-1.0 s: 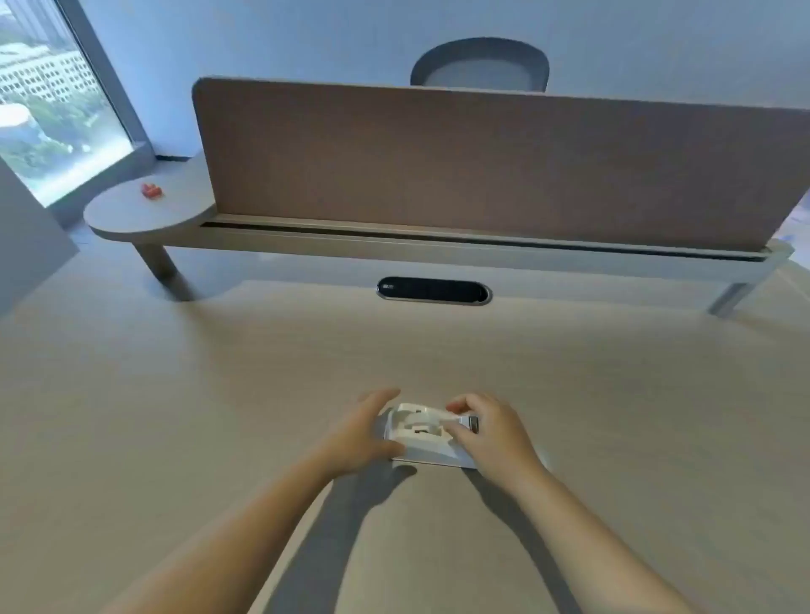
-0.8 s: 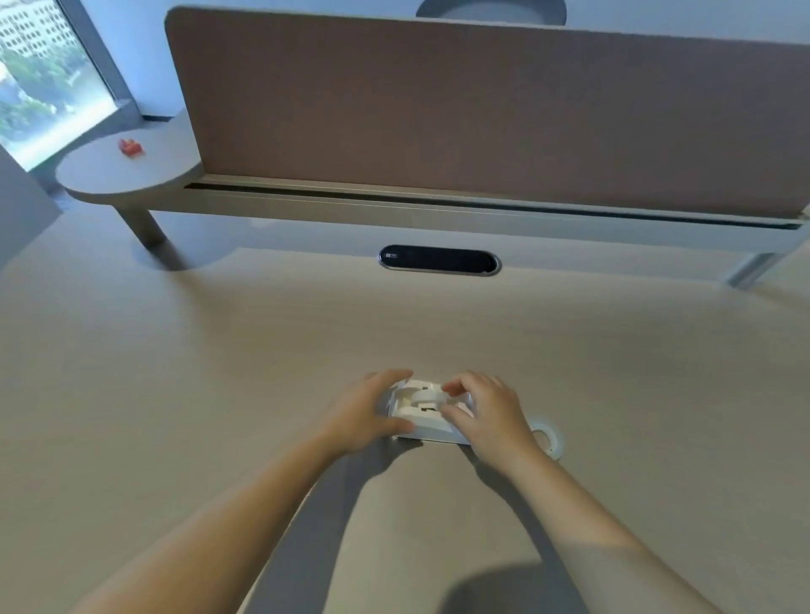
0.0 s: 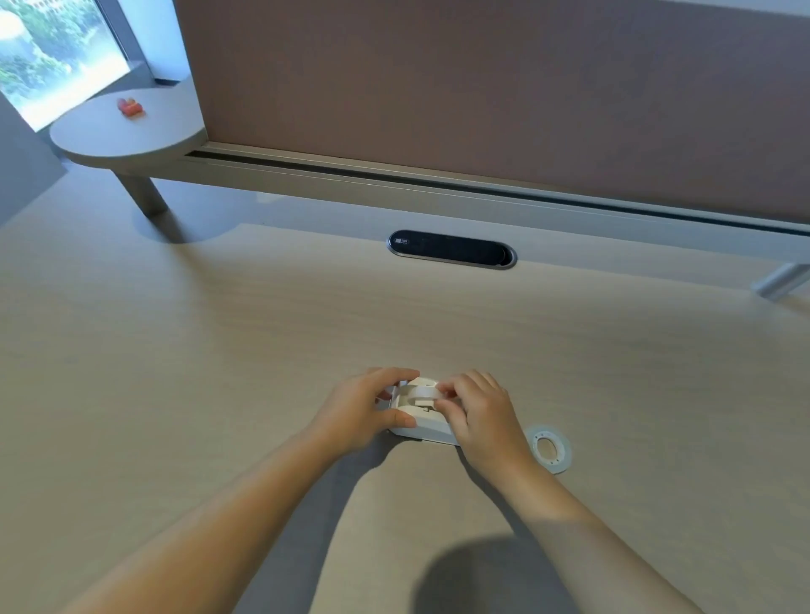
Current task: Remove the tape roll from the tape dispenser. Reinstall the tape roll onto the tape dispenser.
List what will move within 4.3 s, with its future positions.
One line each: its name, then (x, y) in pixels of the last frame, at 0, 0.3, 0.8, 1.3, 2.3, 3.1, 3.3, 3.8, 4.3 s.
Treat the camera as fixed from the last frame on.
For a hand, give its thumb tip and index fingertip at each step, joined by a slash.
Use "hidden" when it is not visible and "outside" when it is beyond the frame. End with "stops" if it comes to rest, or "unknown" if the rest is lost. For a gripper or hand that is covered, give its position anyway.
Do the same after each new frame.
thin white empty tape ring: (423, 392) (431, 385) (452, 385) (436, 508) (505, 528) stops
full translucent tape roll: (549, 448) (549, 448) (549, 448) (549, 448) (546, 447) (478, 477) (474, 478) stops
small white plastic spindle hub: (424, 403) (431, 400) (453, 391) (434, 520) (479, 500) (478, 512) (471, 508) stops
left hand: (416, 416)/(420, 368) (417, 416)/(421, 370) (454, 392)/(459, 380) (441, 494)/(456, 495) (482, 478)/(486, 486) (452, 474)/(480, 492) (460, 483)/(482, 494) (458, 484)/(475, 482) (458, 473)/(469, 471)
right hand: (434, 392)/(436, 392) (442, 384)/(440, 382) (455, 382)/(455, 381) (438, 492)/(436, 499) (536, 465)/(547, 449) (443, 506)/(483, 444) (440, 500)/(472, 445) (476, 477)/(471, 450) (471, 480)/(467, 485)

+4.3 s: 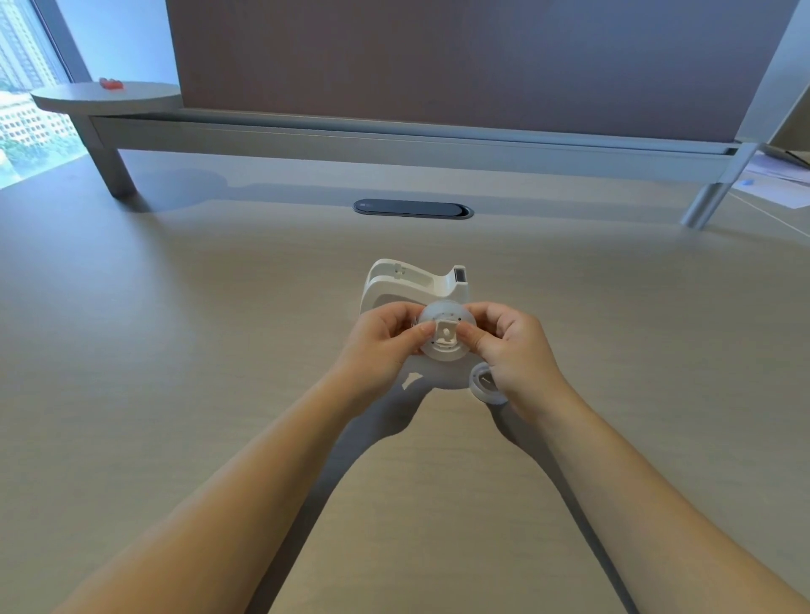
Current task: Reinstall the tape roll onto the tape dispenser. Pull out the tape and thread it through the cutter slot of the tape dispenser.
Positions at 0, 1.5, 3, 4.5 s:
full translucent tape roll: (445, 330) (421, 260) (411, 274) (404, 277)
small white plastic spindle hub: (445, 332) (419, 263) (408, 281) hidden
left hand: (433, 317)/(445, 315) (381, 251)/(385, 246) (405, 254)/(398, 263) (403, 267)/(395, 263)
right hand: (447, 316)/(442, 312) (428, 257)/(428, 249) (420, 257)/(409, 257) (490, 253)/(479, 256)

